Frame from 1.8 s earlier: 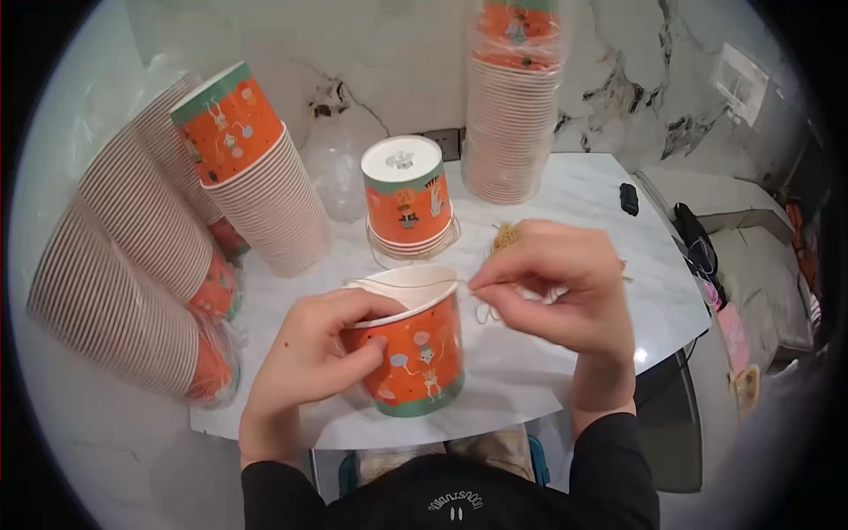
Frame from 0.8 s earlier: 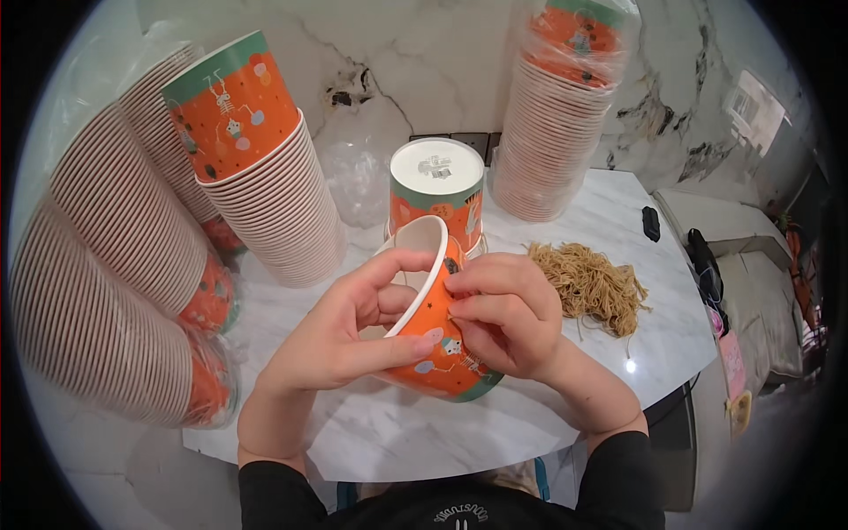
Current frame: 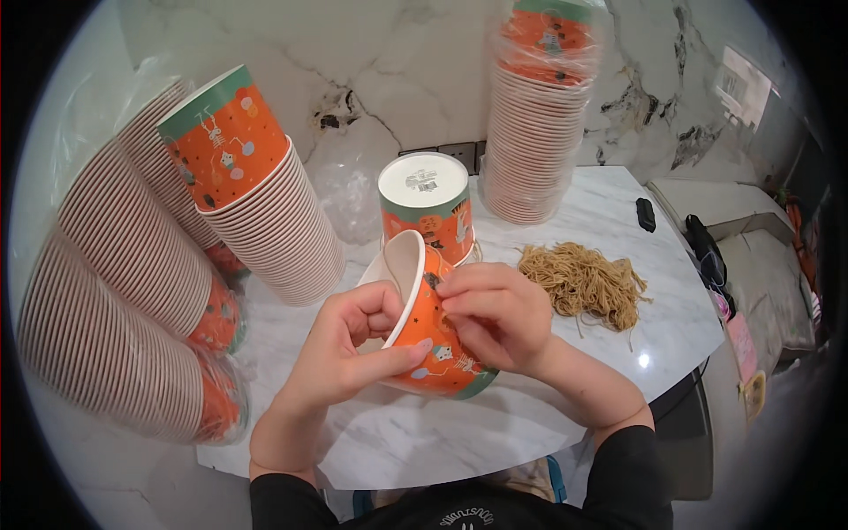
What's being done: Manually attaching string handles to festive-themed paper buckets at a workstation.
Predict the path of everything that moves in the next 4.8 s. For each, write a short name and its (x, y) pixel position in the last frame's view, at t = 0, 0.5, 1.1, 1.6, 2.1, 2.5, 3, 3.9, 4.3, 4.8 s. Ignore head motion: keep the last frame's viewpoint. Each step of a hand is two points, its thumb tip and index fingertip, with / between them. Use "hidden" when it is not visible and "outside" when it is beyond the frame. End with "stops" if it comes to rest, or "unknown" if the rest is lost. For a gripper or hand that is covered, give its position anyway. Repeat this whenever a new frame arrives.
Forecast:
orange Halloween paper bucket: (424, 321) (432, 318) (422, 321) (434, 356) (439, 355) (445, 365) (440, 330) (423, 344) stops
tan twine string: (439, 291) (445, 279) (437, 275) (427, 292) (437, 294) (445, 295) (455, 297) (449, 300) (435, 317) (455, 319)
left hand: (419, 347)/(417, 299) (422, 330)/(416, 311) (393, 278)/(404, 268) (413, 290)/(427, 290) (413, 295)/(415, 302) (420, 302)/(424, 310) (431, 326)/(429, 276) (432, 323)/(439, 297) (427, 328)/(423, 312) (423, 336)/(419, 322)
right hand: (447, 317)/(449, 308) (456, 298)/(454, 281) (452, 290)/(449, 285) (441, 309)/(434, 292) (438, 314)/(438, 295) (446, 316)/(441, 305) (468, 302)/(472, 292) (468, 322)/(462, 309) (456, 335)/(450, 322) (497, 291)/(485, 277)

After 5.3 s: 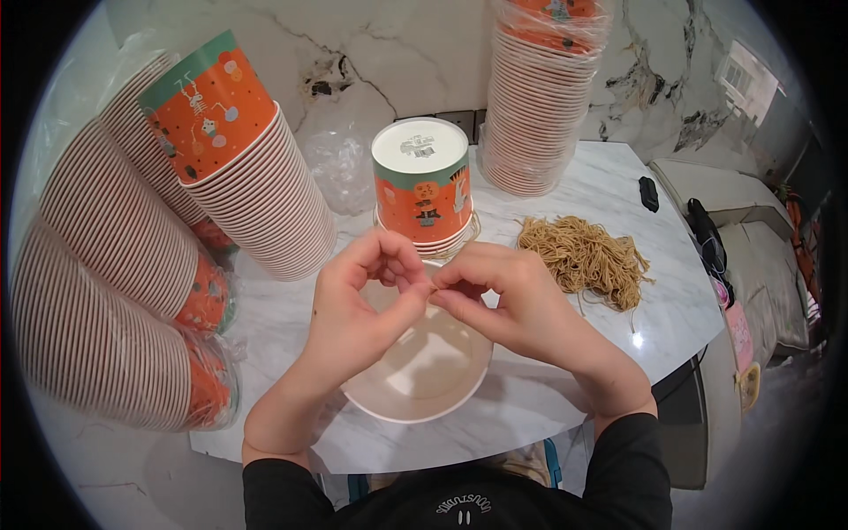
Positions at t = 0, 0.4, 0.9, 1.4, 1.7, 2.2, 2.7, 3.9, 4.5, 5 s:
orange Halloween paper bucket: (419, 347) (433, 346) (407, 362) (429, 364) (430, 365) (423, 365) (420, 364) (425, 364) (432, 360) (432, 352)
tan twine string: (432, 288) (425, 291) (413, 287) (424, 278) (425, 286) (419, 282) (420, 277) (428, 271) stops
left hand: (422, 293)/(413, 266) (451, 306)/(444, 267) (396, 297)/(401, 280) (406, 293)/(408, 279) (413, 294)/(416, 269) (405, 288)/(408, 276) (415, 284)/(411, 279) (419, 275)/(413, 264) (415, 275)/(413, 263) (421, 272)/(409, 251)
right hand: (444, 302)/(442, 290) (439, 300)/(426, 294) (435, 297)/(439, 281) (441, 279)/(443, 265) (432, 297)/(433, 273) (431, 317)/(435, 296) (424, 303)/(433, 288) (443, 282)/(442, 271) (439, 265)/(444, 256) (442, 273)/(441, 259)

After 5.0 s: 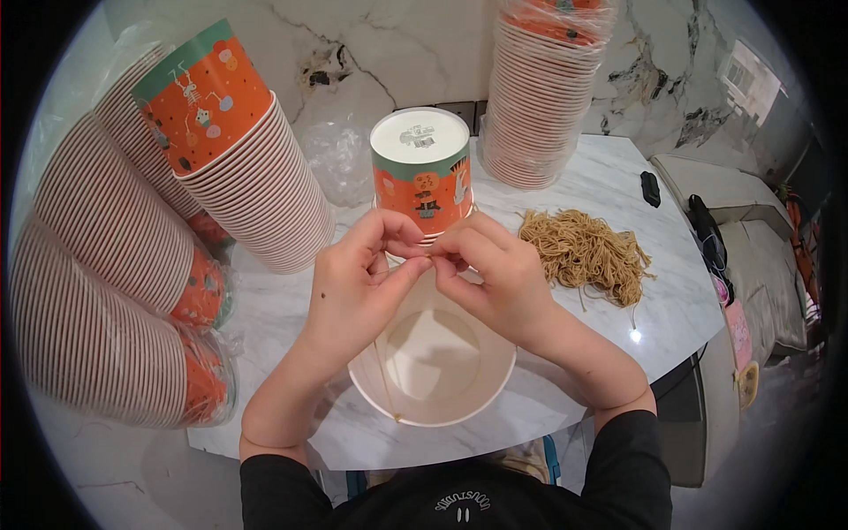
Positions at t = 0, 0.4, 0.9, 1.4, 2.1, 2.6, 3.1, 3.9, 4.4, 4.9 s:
left hand: (422, 265)/(409, 243) (424, 260)/(411, 240) (412, 283)/(418, 276) (428, 276)/(422, 257) (414, 253)/(415, 250) (419, 258)/(417, 257) (419, 259)/(415, 261) (424, 258)/(417, 266) (418, 252)/(412, 261) (415, 244)/(413, 256)

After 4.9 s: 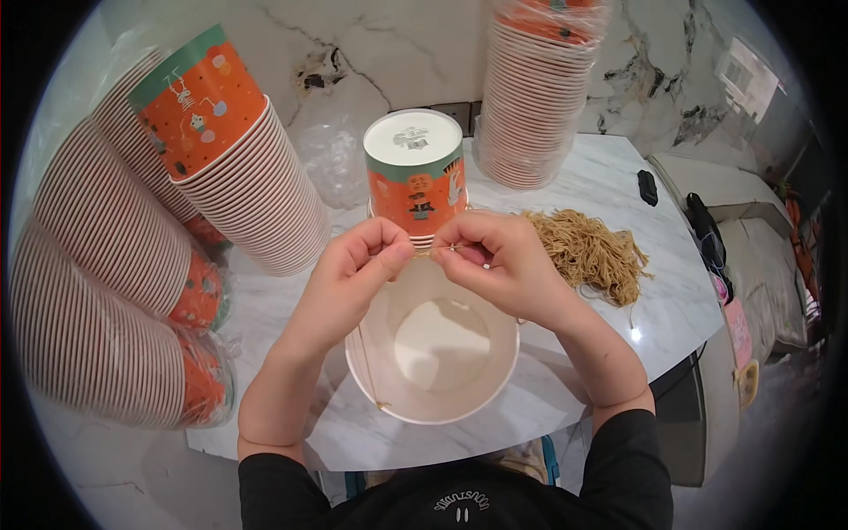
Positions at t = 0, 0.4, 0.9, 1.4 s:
orange Halloween paper bucket: (433, 341) (423, 329) (414, 334) (392, 365)
tan twine string: (421, 254) (418, 268) (391, 266) (391, 375)
left hand: (408, 246)/(407, 258) (414, 260)/(408, 269) (368, 257)/(337, 187) (360, 378)/(278, 310)
right hand: (442, 260)/(445, 254) (429, 279)/(429, 267) (442, 273)/(443, 266) (418, 309)/(417, 279)

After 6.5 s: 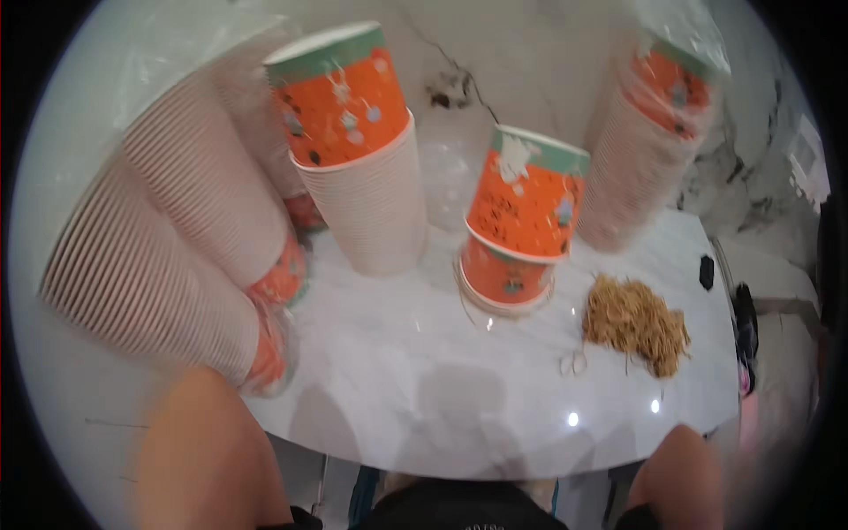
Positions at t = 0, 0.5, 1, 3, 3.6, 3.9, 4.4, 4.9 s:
orange Halloween paper bucket: (339, 95) (339, 95) (339, 95) outside (457, 320) (478, 330) (459, 333) (459, 333)
tan twine string: (572, 363) (572, 363) (572, 363) (572, 363) (565, 347) (564, 352) (555, 388) (559, 435)

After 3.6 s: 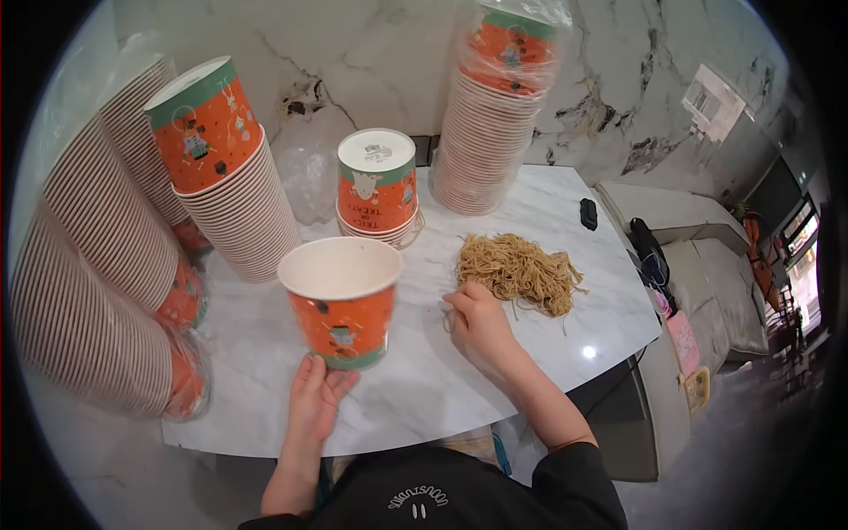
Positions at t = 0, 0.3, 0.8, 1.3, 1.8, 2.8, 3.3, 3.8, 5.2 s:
orange Halloween paper bucket: (341, 302) (363, 308) (340, 310) (340, 310) (340, 310) (340, 310) (340, 310) (329, 310) (334, 346)
tan twine string: (449, 310) (452, 316) (442, 344) (462, 388) (429, 408) (405, 422) (399, 421) (391, 421) (383, 419)
left hand: (315, 356)/(325, 349) (325, 365)/(334, 363) (375, 408)/(354, 381) (410, 421)/(415, 419) (390, 421)/(395, 404) (397, 419)/(389, 405) (396, 435)/(398, 421) (321, 356)/(338, 335) (367, 377)/(374, 369)
right hand: (457, 308)/(449, 296) (459, 323)/(456, 317) (442, 375)/(440, 369) (515, 364)/(514, 361) (485, 378)/(480, 372) (411, 426)/(404, 411) (415, 434)/(408, 429) (415, 391)/(412, 384) (393, 388)/(390, 371)

